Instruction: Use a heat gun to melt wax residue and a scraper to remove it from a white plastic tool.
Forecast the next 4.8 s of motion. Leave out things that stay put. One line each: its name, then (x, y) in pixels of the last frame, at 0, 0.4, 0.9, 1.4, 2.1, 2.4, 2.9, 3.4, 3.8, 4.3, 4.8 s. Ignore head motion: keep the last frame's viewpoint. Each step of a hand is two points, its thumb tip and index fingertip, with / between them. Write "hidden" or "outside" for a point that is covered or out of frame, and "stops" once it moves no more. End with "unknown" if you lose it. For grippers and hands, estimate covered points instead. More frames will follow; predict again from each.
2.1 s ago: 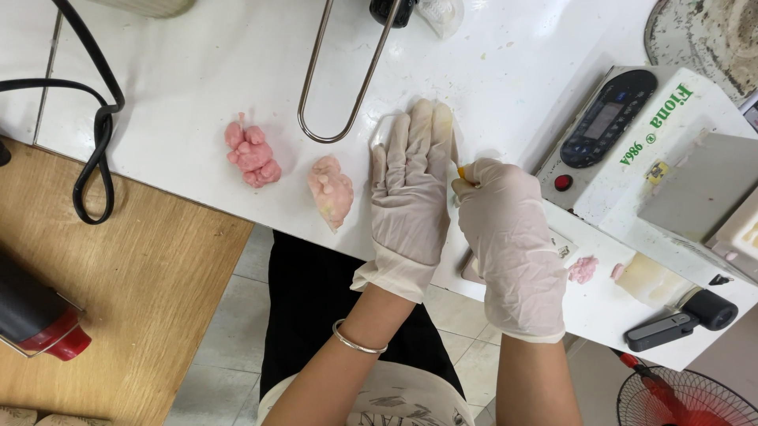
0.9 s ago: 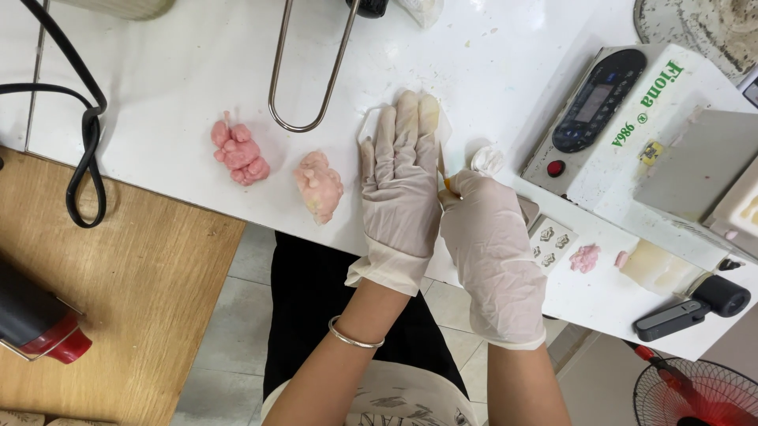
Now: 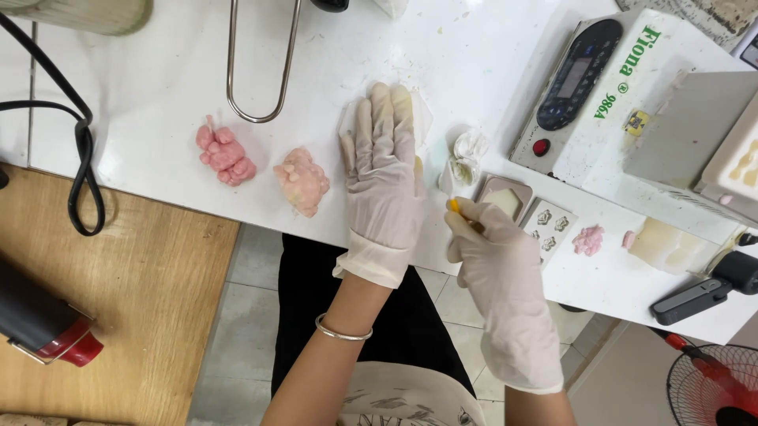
yellow-handled scraper with white blade: (454, 206) (405, 281) outside outside outside outside outside outside outside outside outside
black heat gun with red nozzle: (30, 311) (30, 311) (30, 311) (10, 303) hidden hidden hidden hidden hidden hidden hidden
left hand: (413, 160)/(395, 98) (413, 287)/(437, 275) outside/(172, 410) outside outside outside outside outside outside outside outside
right hand: (449, 218)/(449, 211) (420, 304)/(413, 289) (129, 379)/(126, 330) outside unknown

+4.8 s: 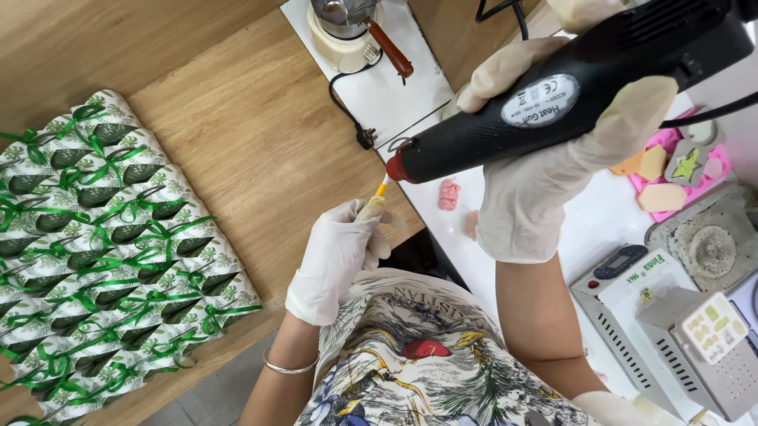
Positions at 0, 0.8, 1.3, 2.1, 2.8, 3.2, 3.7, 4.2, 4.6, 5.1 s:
yellow-handled scraper with white blade: (381, 189) (383, 195) (383, 195) (378, 193) (354, 203) (335, 209) (370, 194) (523, 264) (590, 298) (575, 245)
black heat gun with red nozzle: (557, 92) (552, 85) (527, 78) (537, 78) (489, 85) (374, 163) (346, 188) (351, 182) stops
left hand: (376, 203)/(391, 226) (387, 210)/(385, 225) (387, 210)/(386, 222) (374, 205)/(391, 223) (350, 212)/(375, 234) (327, 218)/(363, 235) (364, 204)/(393, 221) (506, 270)/(505, 311) (547, 284)/(561, 268) (550, 255)/(557, 219)
right hand: (628, 139)/(557, 52) (644, 101)/(541, 57) (608, 82)/(509, 45) (626, 68)/(531, 25) (594, 13)/(511, 27) (342, 133)/(375, 124) (323, 178)/(346, 151) (527, 268)/(500, 257) (591, 310)/(578, 300) (577, 251)/(566, 250)

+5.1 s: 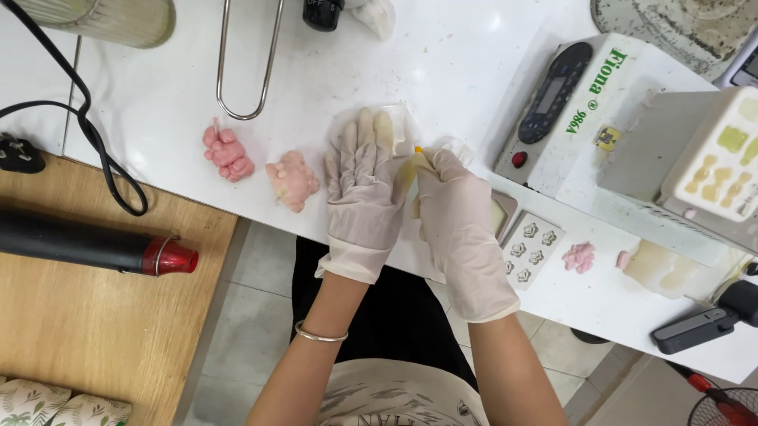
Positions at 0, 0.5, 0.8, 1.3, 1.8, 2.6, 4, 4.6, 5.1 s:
yellow-handled scraper with white blade: (419, 150) (415, 145) (416, 146) (405, 145) (397, 150) (396, 149) (395, 176) (394, 183) (396, 187)
right hand: (422, 166)/(414, 159) (419, 165)/(412, 152) (420, 164)/(414, 148) (407, 154)/(398, 155) (402, 155)/(397, 159) (398, 154)/(398, 159) (400, 189)/(390, 193) (397, 198)/(389, 196) (402, 197)/(393, 196)

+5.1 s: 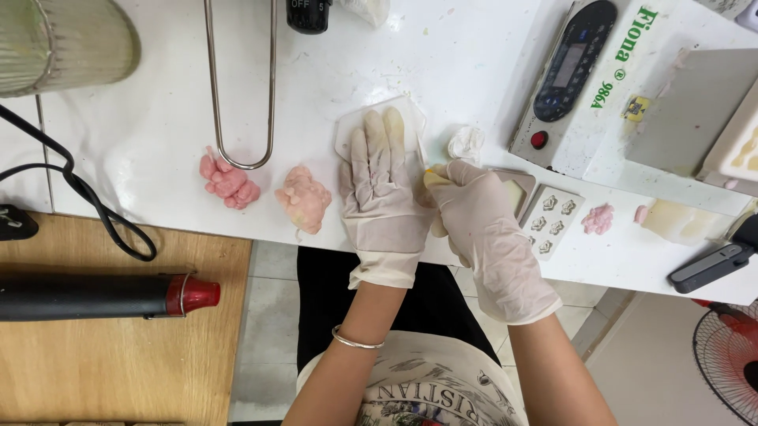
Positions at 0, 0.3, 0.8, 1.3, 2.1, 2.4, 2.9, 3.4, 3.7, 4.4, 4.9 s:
yellow-handled scraper with white blade: (428, 174) (430, 178) (476, 221) (480, 234) (497, 225) (546, 212) (661, 260) outside outside outside outside
white hexagonal tablet: (380, 129) (380, 129) (380, 129) (380, 129) (402, 132) (440, 167) (562, 259) outside outside outside outside
left hand: (431, 173)/(390, 115) (432, 178)/(389, 119) (445, 182)/(395, 121) (450, 176)/(423, 132) (443, 141)/(391, 95) (462, 179)/(422, 148) (573, 251)/(577, 236) unknown
right hand: (437, 185)/(424, 182) (435, 187)/(425, 190) (485, 230)/(471, 237) (487, 242)/(474, 247) (503, 238)/(484, 225) (521, 225)/(510, 210) (589, 264)/(595, 200) outside outside outside outside

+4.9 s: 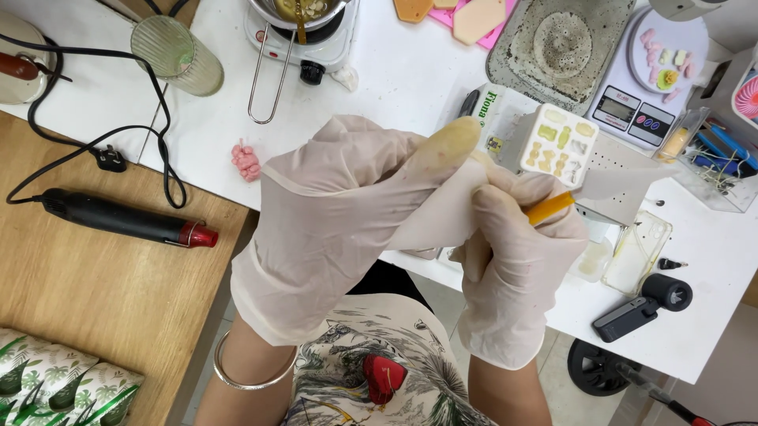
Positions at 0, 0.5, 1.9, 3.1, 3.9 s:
yellow-handled scraper with white blade: (550, 208) (541, 168) (553, 212) (474, 145) (464, 152)
white hexagonal tablet: (441, 207) (431, 193) (421, 175) (399, 105) (401, 100)
left hand: (456, 150)/(458, 182) (415, 138)/(437, 166) (455, 191)/(452, 133) (437, 127)/(432, 98) (443, 119)/(448, 108)
right hand: (484, 191)/(488, 184) (540, 153)/(479, 163) (531, 194)/(507, 192) (466, 136)/(435, 152) (456, 143)/(434, 141)

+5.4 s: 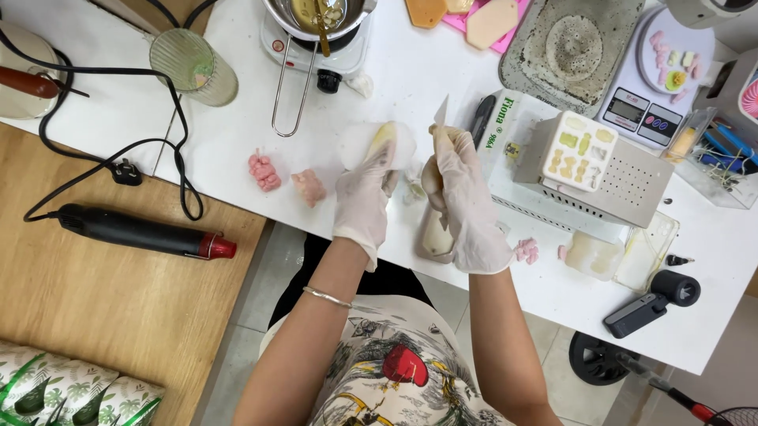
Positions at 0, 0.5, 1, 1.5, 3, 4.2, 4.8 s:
yellow-handled scraper with white blade: (437, 130) (398, 166) (382, 154) (378, 145) (374, 145) (378, 155) (379, 159)
white hexagonal tablet: (377, 146) (353, 149) (356, 140) stops
left hand: (390, 149)/(394, 143) (369, 155)/(317, 147) (360, 156)/(363, 121) (360, 151)/(365, 116) (362, 154)/(366, 122) stops
right hand: (437, 131)/(425, 140) (392, 173)/(393, 162) (380, 152)/(378, 158) (374, 143)/(376, 154) (374, 139)/(376, 148) (378, 152)/(378, 165) (379, 156)/(380, 170)

